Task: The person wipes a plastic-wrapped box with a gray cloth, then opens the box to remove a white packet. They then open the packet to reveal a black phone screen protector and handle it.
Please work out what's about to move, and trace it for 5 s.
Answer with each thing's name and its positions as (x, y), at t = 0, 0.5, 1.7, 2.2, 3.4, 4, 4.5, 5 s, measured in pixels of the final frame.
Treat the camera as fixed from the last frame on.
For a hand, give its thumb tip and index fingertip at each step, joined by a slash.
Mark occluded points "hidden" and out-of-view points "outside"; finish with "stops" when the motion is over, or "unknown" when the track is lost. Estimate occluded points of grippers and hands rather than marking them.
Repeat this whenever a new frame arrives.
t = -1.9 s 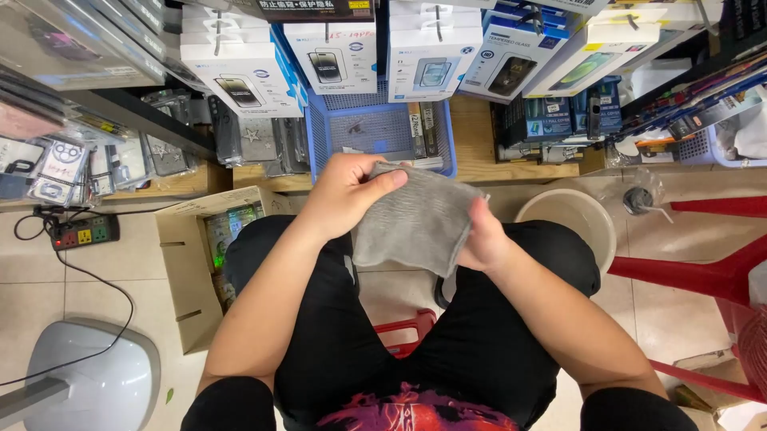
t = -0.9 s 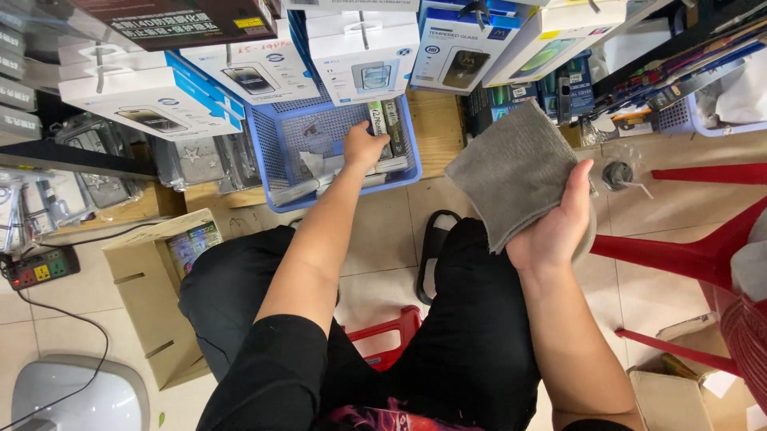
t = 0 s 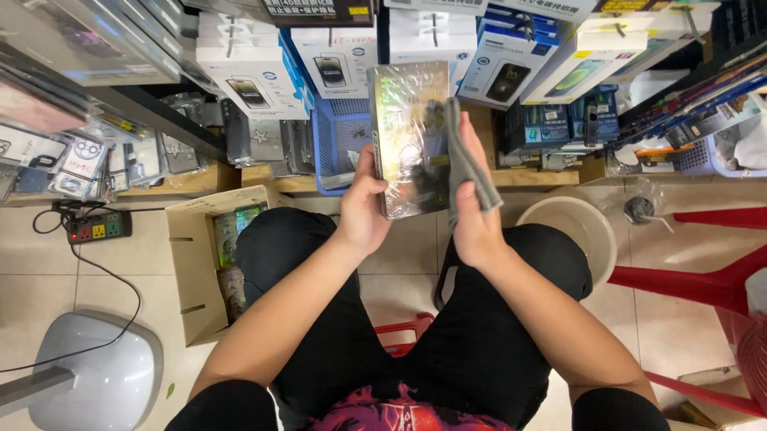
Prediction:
gray cloth: (465, 162) (430, 95) (395, 73) (378, 121) (373, 156) (357, 189) (397, 119) (380, 153)
plastic-wrapped holographic box: (411, 140) (364, 112) (380, 116) (370, 141) (366, 126) (342, 113) (375, 158) (375, 144)
left hand: (388, 187)/(391, 154) (346, 121)/(350, 91) (375, 115)/(388, 87) (354, 131)/(367, 102) (337, 109)/(373, 101) (313, 103)/(336, 92) (373, 149)/(393, 121) (349, 123)/(376, 112)
right hand: (473, 179)/(466, 122) (449, 104)/(443, 53) (407, 108)/(391, 45) (362, 184)/(353, 110) (351, 211)/(338, 150) (337, 250)/(317, 195) (390, 165)/(383, 97) (357, 209)/(343, 150)

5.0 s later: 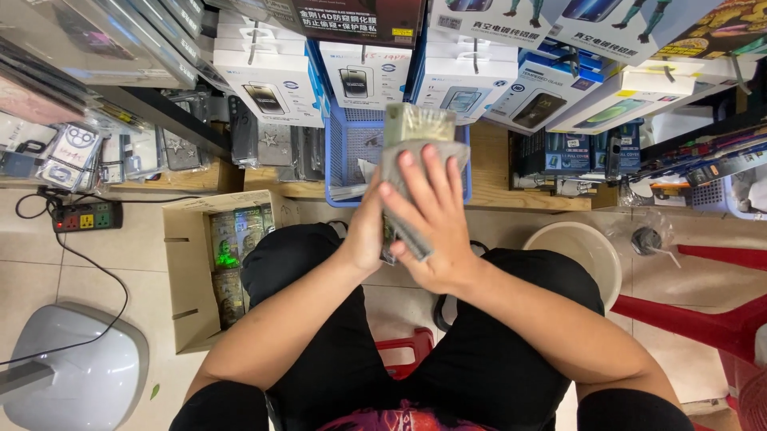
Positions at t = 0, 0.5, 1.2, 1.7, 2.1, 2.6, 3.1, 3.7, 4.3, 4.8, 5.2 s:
gray cloth: (419, 194) (448, 198) (466, 205) (470, 216) (477, 188) (449, 194) (486, 159) (385, 215) (451, 183) (444, 187) (416, 206)
plastic-wrapped holographic box: (415, 182) (361, 150) (440, 227) (441, 233) (441, 228) (430, 224) (432, 211) (378, 167) (341, 148) (390, 198) (369, 182)
left hand: (387, 157)/(412, 141) (334, 148)/(338, 109) (430, 249)/(454, 209) (433, 250)/(461, 212) (416, 243)/(448, 203) (428, 217)/(442, 174) (399, 213)/(434, 169) (338, 139)/(398, 144) (308, 125)/(336, 116) (361, 163)/(383, 145) (329, 145)/(363, 138)
right hand: (390, 252)/(379, 186) (498, 185)/(461, 168) (457, 268)/(431, 209) (461, 276)/(436, 216) (492, 234)/(455, 172) (473, 267)/(429, 183) (507, 157)/(463, 146) (364, 283)/(342, 223) (516, 154)/(454, 134) (427, 235)/(443, 154) (403, 251)/(405, 173)

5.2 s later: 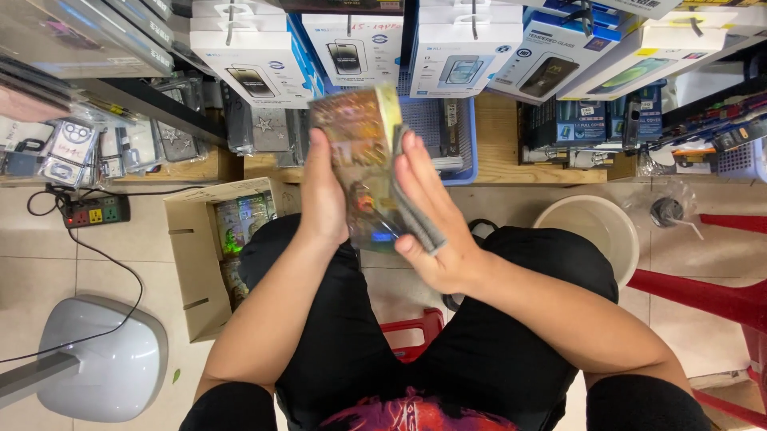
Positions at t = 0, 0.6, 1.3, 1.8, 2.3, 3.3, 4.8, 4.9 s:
gray cloth: (410, 194) (390, 239) (422, 187) (399, 230) (460, 155) (434, 223) (439, 178) (415, 213)
plastic-wrapped holographic box: (363, 168) (329, 143) (382, 176) (329, 140) (415, 204) (324, 119) (419, 214) (411, 191)
left hand: (315, 131)/(355, 120) (287, 114)/(325, 108) (346, 134)/(369, 123) (273, 120)/(319, 105) (370, 164)/(371, 144) (279, 125)/(318, 86) (411, 182)/(403, 142) (389, 169)/(381, 131)
right hand: (397, 243)/(396, 159) (397, 298)/(357, 232) (413, 224)/(401, 145) (407, 263)/(376, 189) (456, 198)/(451, 116) (474, 186)/(421, 162) (442, 253)/(415, 159) (411, 295)/(381, 208)

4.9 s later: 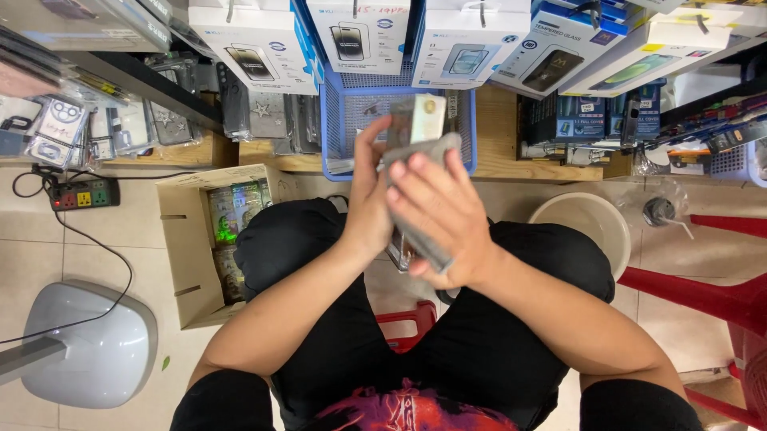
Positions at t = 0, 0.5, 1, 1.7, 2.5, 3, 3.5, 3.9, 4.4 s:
gray cloth: (419, 201) (434, 171) (381, 260) (470, 147) (457, 197) (449, 188) (424, 233) (490, 155) (423, 200)
plastic-wrapped holographic box: (413, 180) (414, 202) (362, 149) (420, 179) (335, 119) (391, 158) (312, 113) (425, 176) (331, 111)
left hand: (393, 157)/(385, 118) (412, 175)/(399, 131) (338, 129)/(329, 96) (422, 172)/(402, 144) (327, 114)/(279, 80) (400, 154)/(373, 111) (289, 105)/(284, 87) (431, 178)/(402, 142) (303, 110)/(301, 86)
right hand: (413, 284)/(384, 195) (442, 242)/(409, 158) (383, 341)/(348, 269) (464, 189)/(472, 101) (526, 171)/(451, 134) (433, 219)/(445, 133) (440, 242)/(398, 189) (536, 161)/(492, 83) (440, 199)/(408, 147)

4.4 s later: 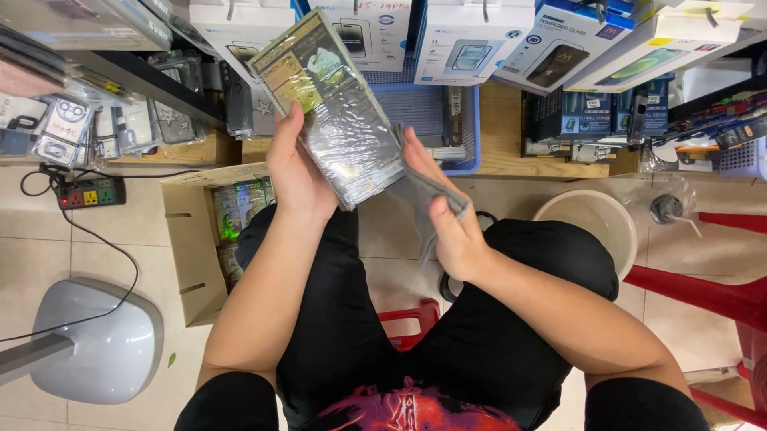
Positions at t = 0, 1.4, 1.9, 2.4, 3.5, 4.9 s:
gray cloth: (422, 200) (441, 163) (379, 243) (454, 149) (376, 242) (380, 224)
plastic-wrapped holographic box: (331, 110) (424, 217) (358, 140) (429, 220) (337, 129) (317, 122)
left hand: (301, 109)/(300, 85) (410, 184)/(434, 138) (304, 125)/(361, 102) (420, 194)/(438, 140) (282, 116)/(329, 86) (263, 111)/(301, 84)
right hand: (439, 198)/(407, 146) (436, 214)/(436, 127) (368, 314)/(336, 255) (460, 181)/(457, 108) (384, 304)/(341, 260) (422, 271)/(367, 219)

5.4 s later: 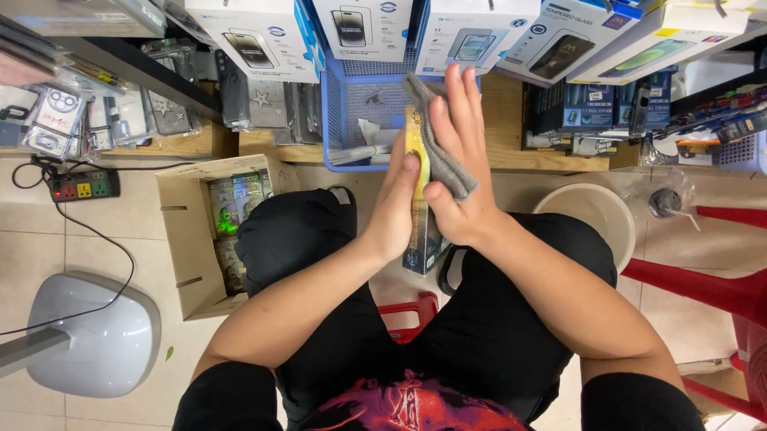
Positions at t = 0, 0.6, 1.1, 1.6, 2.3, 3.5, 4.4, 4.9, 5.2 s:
gray cloth: (436, 141) (389, 206) (469, 176) (506, 151) (507, 158) (463, 182) (496, 158) (437, 201) (480, 176)
plastic-wrapped holographic box: (423, 194) (309, 109) (372, 124) (386, 144) (388, 148) (361, 138) (383, 158) (309, 101) (363, 136)
left hand: (413, 155)/(429, 112) (244, 92)/(287, 71) (406, 162)/(376, 118) (398, 164)/(382, 134) (396, 179)/(390, 156) (394, 181)/(386, 149) (414, 196)/(393, 160) (348, 136)/(341, 119) (404, 168)/(377, 138)
right hand: (433, 186)/(438, 104) (435, 247)/(369, 198) (511, 146)/(461, 105) (529, 181)/(517, 85) (521, 189)/(522, 84) (504, 205)/(485, 177) (508, 193)/(507, 108) (477, 201)/(453, 176) (529, 170)/(474, 106)

